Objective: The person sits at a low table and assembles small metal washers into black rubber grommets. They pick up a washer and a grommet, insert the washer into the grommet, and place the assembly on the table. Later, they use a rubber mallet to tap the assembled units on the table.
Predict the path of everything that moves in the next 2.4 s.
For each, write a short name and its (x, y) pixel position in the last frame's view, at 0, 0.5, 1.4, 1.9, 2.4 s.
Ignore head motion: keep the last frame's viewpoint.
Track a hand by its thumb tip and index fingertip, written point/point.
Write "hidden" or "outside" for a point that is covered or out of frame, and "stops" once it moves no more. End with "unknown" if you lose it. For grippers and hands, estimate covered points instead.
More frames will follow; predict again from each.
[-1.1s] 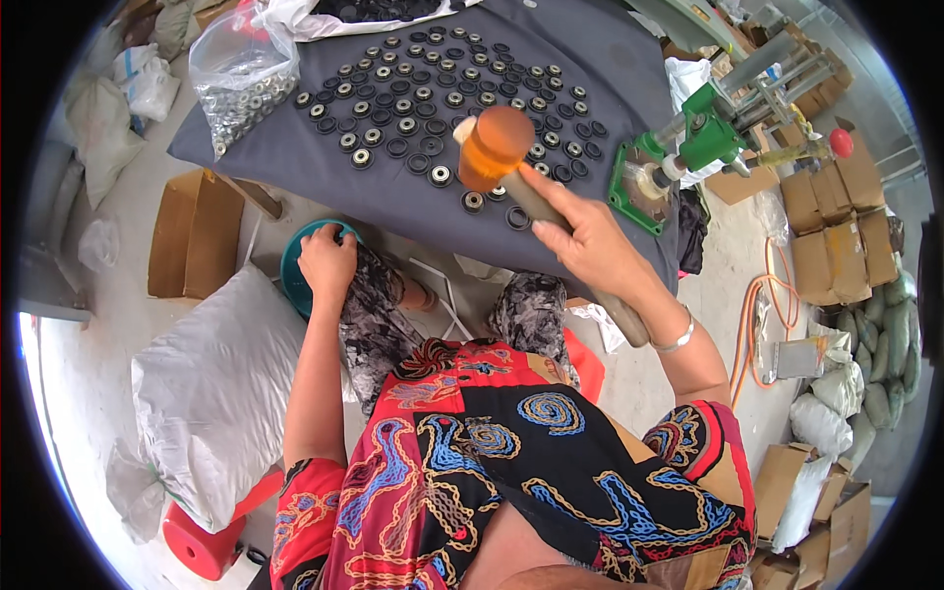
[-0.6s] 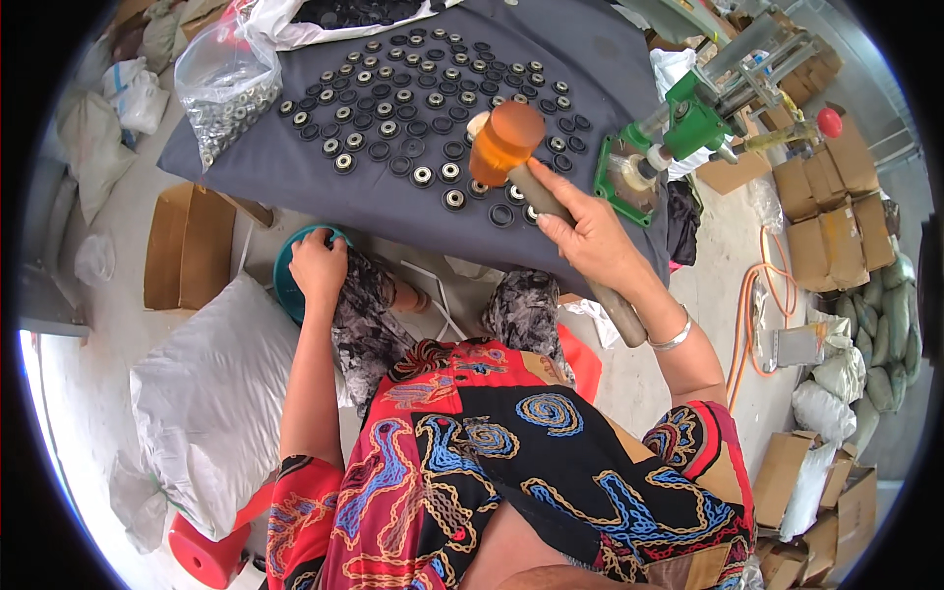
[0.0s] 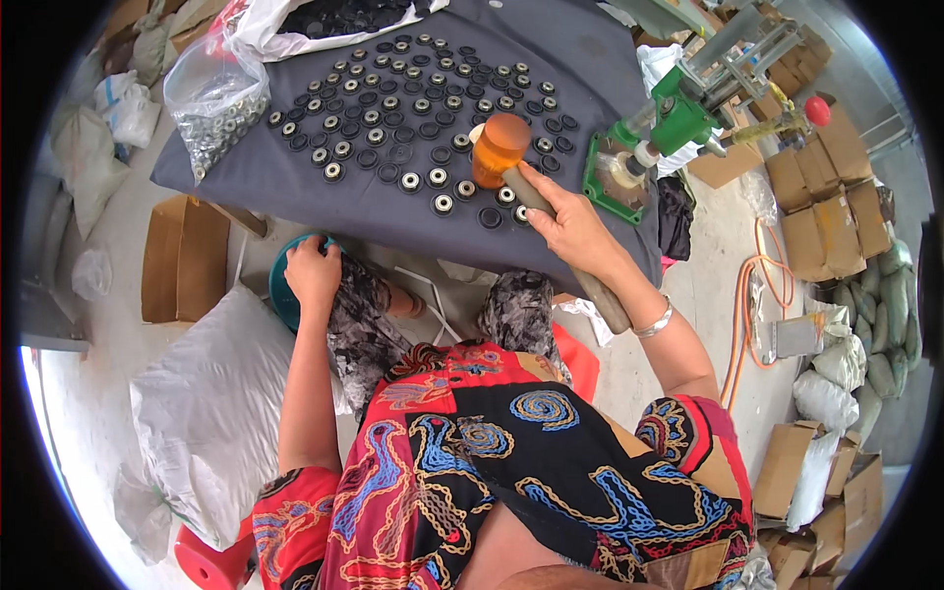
orange rubber mallet with wooden handle: (537, 202) (557, 219) (581, 216) (561, 196) (550, 178)
right hand: (534, 211)/(525, 162) (558, 234)/(550, 182) (579, 228)/(579, 179) (555, 207)/(553, 161) (545, 183)/(544, 138)

